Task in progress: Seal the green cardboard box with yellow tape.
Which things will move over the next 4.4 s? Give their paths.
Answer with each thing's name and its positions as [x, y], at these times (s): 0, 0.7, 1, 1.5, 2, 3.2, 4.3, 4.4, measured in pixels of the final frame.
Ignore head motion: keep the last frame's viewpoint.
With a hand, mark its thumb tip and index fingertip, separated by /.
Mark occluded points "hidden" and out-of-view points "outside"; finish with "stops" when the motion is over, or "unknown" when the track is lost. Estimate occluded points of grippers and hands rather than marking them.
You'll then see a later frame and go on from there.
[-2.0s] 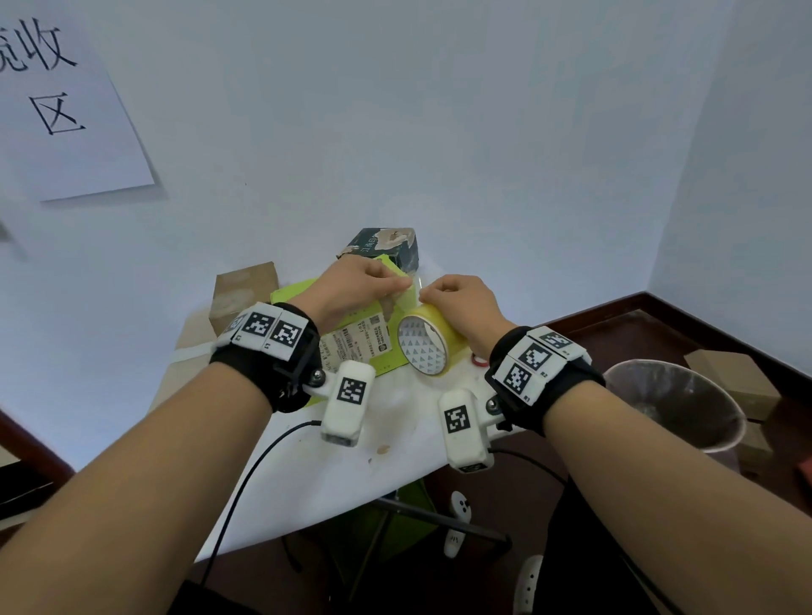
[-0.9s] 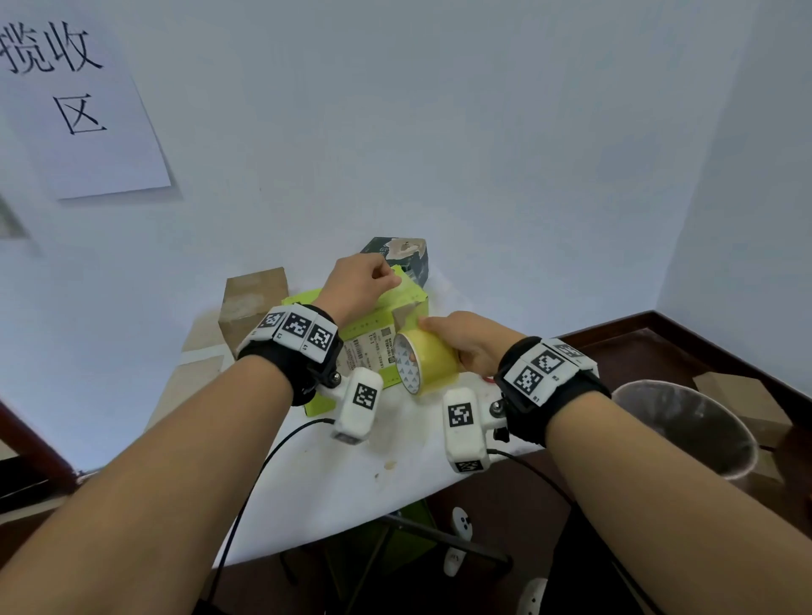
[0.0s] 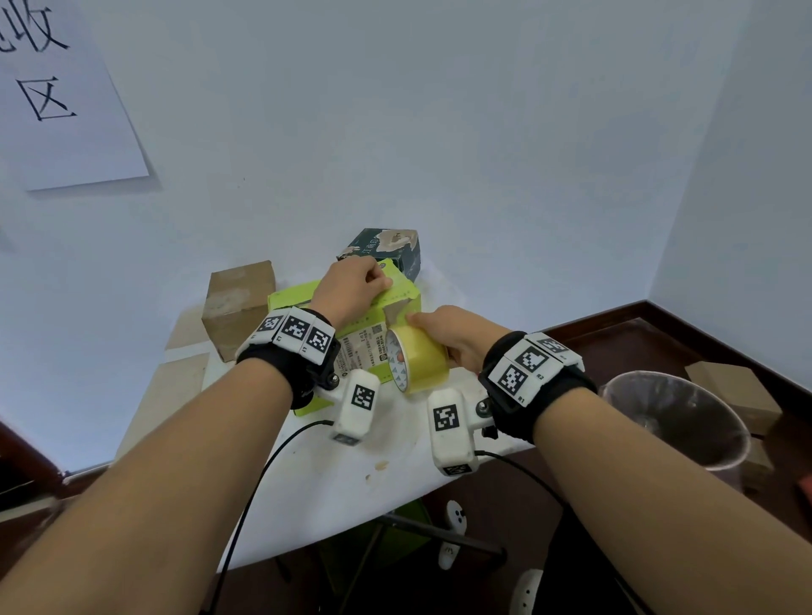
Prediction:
lime green cardboard box: [355, 335] [356, 337] [349, 331] [347, 335] [348, 332] [363, 344] [367, 357] [365, 359]
yellow tape roll: [417, 356] [417, 359] [417, 359] [414, 360] [419, 368] [421, 284] [427, 329] [427, 333]
left hand: [388, 277]/[381, 284] [378, 282]/[376, 269] [385, 288]/[406, 292] [391, 305]/[405, 288] [386, 315]/[403, 288] [373, 285]/[386, 272] [373, 301]/[386, 268] [372, 303]/[387, 270]
right hand: [405, 314]/[407, 332] [406, 313]/[411, 335] [405, 313]/[410, 335] [406, 329]/[399, 337] [400, 332]/[404, 349] [406, 219]/[405, 242] [426, 275]/[419, 282] [427, 280]/[419, 284]

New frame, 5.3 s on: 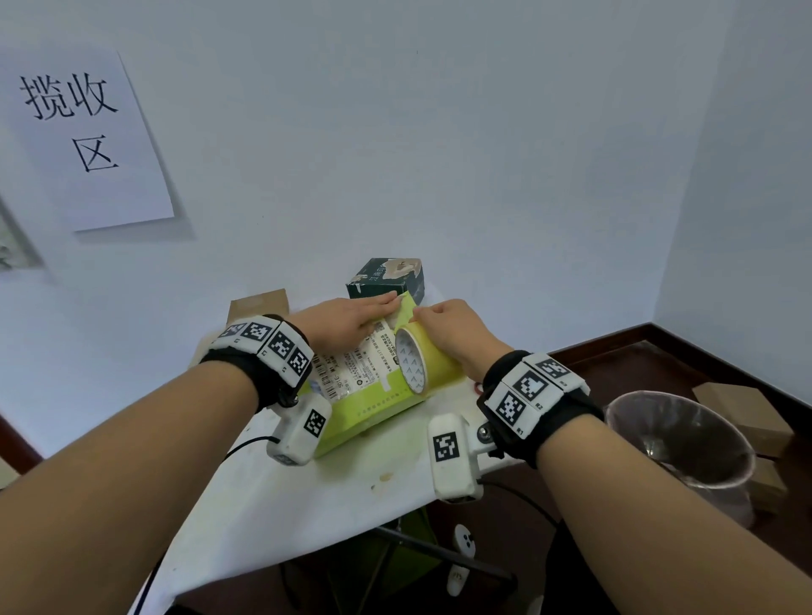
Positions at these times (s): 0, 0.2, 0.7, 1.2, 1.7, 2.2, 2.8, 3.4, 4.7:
lime green cardboard box: [365, 375] [366, 375] [364, 377] [368, 387] [364, 394] [362, 390] [359, 390] [348, 392] [359, 377]
yellow tape roll: [425, 355] [423, 349] [422, 350] [406, 337] [391, 323] [389, 325] [389, 325] [389, 325] [373, 324]
left hand: [373, 321]/[399, 293] [367, 322]/[397, 295] [359, 324]/[400, 299] [358, 333]/[396, 313] [366, 342]/[381, 325] [371, 342]/[381, 325] [371, 345]/[386, 324] [371, 385]/[385, 346] [361, 320]/[364, 280]
right hand: [416, 306]/[419, 325] [412, 298]/[412, 311] [401, 314]/[397, 318] [397, 294]/[408, 297] [419, 287]/[402, 293] [423, 339]/[391, 319] [418, 335]/[390, 320] [421, 341]/[392, 325] [430, 357]/[381, 336]

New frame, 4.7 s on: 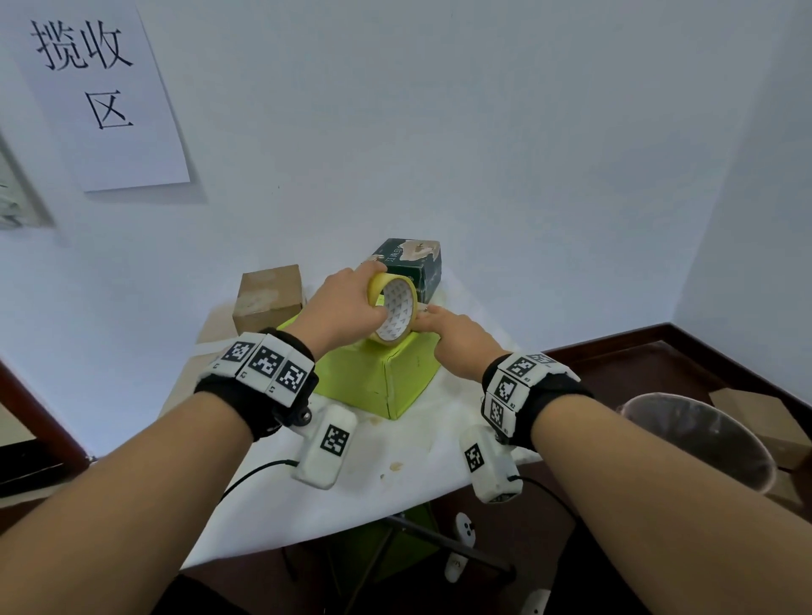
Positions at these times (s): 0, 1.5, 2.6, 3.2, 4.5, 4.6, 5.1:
yellow tape roll: [392, 308] [381, 320] [378, 302] [377, 306] [380, 280] stops
red-handled scissors: hidden [492, 372] [423, 285] [403, 286] [434, 329] [426, 325] [425, 324]
left hand: [381, 303]/[386, 261] [377, 310]/[377, 266] [342, 340]/[368, 313] [385, 355]/[392, 322] [370, 306]/[386, 297] [372, 306]/[385, 298] [372, 307]/[387, 305]
right hand: [450, 346]/[399, 321] [500, 373]/[515, 373] [416, 290]/[414, 288] [401, 303]/[396, 291] [430, 342]/[444, 328] [420, 338]/[432, 319] [424, 335]/[433, 330]

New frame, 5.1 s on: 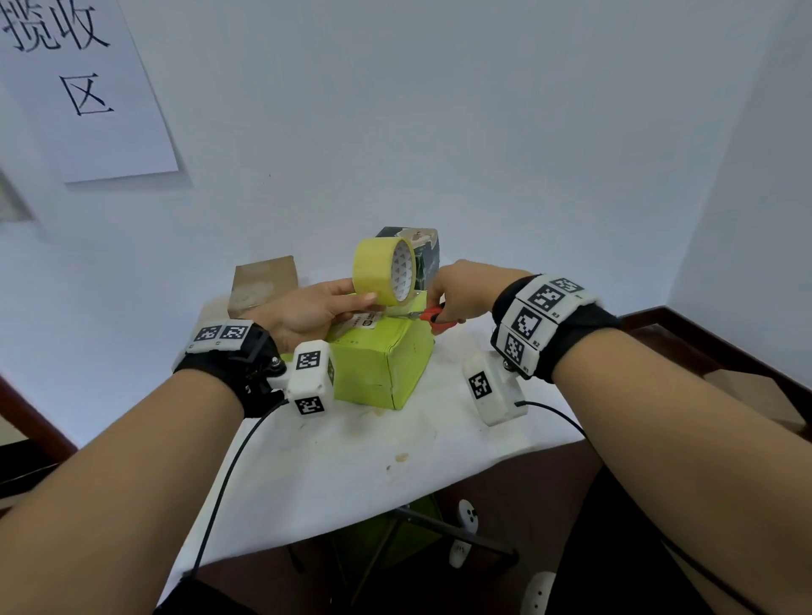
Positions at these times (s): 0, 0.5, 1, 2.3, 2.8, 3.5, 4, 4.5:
lime green cardboard box: [379, 354] [379, 354] [379, 354] [379, 354] [379, 354] [379, 354] [379, 354] [351, 346]
yellow tape roll: [384, 270] [374, 269] [369, 255] [331, 260] [318, 254] [178, 351] [210, 406] [224, 390]
red-handled scissors: [430, 316] [415, 319] [487, 334] [465, 373] stops
left hand: [375, 299]/[390, 296] [376, 300]/[390, 298] [368, 291]/[381, 287] [365, 290]/[379, 284] [362, 290]/[373, 283] [206, 350]/[211, 343] [212, 386]/[217, 385] [311, 308]/[308, 312]
right hand: [429, 326]/[437, 320] [413, 329]/[425, 323] [471, 342]/[497, 350] [392, 316]/[387, 316] [392, 315]/[390, 310] [397, 308]/[400, 315] [396, 310]/[395, 314] [401, 320]/[399, 304]

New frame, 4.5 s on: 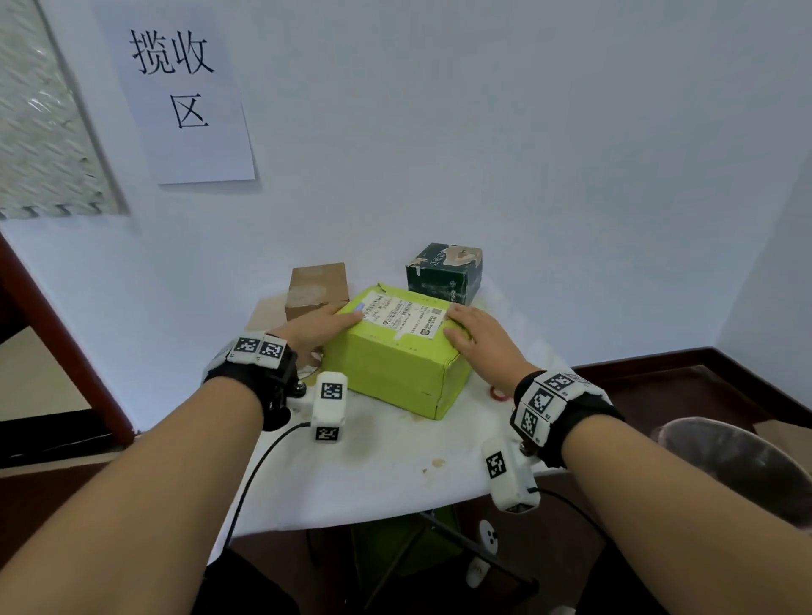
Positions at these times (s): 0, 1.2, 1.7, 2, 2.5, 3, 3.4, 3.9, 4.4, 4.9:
lime green cardboard box: [400, 349] [450, 329] [439, 324] [433, 324] [444, 312] [449, 323] [444, 321] [436, 317] [409, 351] [408, 351]
left hand: [364, 311]/[359, 314] [429, 308]/[439, 277] [439, 293]/[433, 262] [441, 286]/[433, 256] [397, 268]/[408, 260] [380, 337]/[391, 318] [384, 334]/[368, 336] [399, 340]/[377, 294] [424, 337]/[415, 318] [429, 367]/[426, 316]
right hand: [446, 329]/[444, 315] [473, 296]/[476, 277] [458, 293]/[452, 270] [464, 285]/[452, 276] [498, 297]/[491, 308] [503, 320]/[512, 303] [486, 332]/[504, 310] [475, 349]/[498, 331] [448, 332]/[470, 332] [455, 332]/[458, 334]

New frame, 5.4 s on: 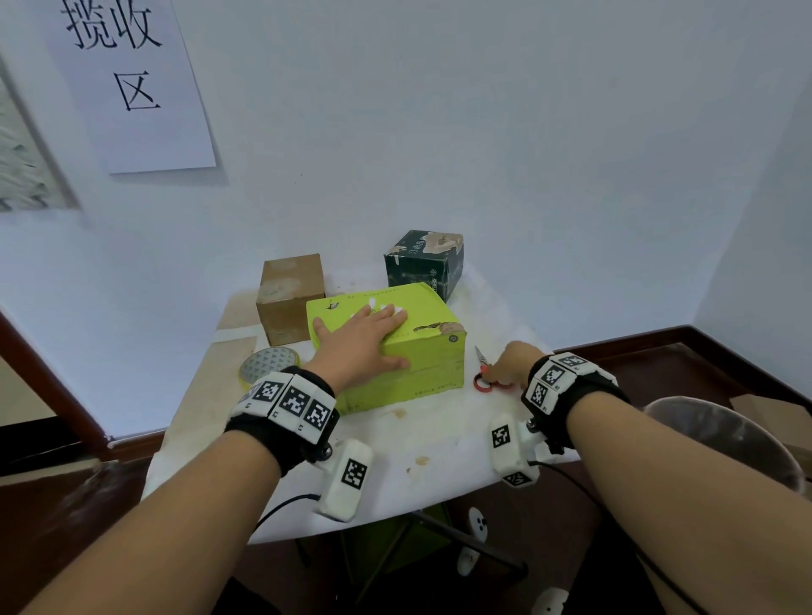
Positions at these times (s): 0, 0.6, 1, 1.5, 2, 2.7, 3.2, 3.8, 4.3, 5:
red-handled scissors: [486, 373] [501, 338] [505, 299] [485, 305] [470, 299] [450, 296] [472, 311] [456, 306] [463, 315] [459, 303]
left hand: [412, 360]/[406, 306] [426, 354]/[405, 311] [429, 339]/[421, 299] [431, 339]/[421, 301] [429, 340]/[420, 300] [430, 342]/[420, 300] [429, 345]/[421, 303] [430, 344]/[420, 303] [430, 342]/[421, 302] [423, 346]/[429, 329]
right hand: [482, 379]/[503, 374] [500, 338]/[507, 330] [517, 302]/[515, 289] [472, 288]/[479, 277] [443, 291]/[436, 267] [432, 294]/[420, 276] [464, 293]/[464, 287] [443, 290]/[442, 280] [456, 299]/[456, 297] [447, 292]/[447, 288]

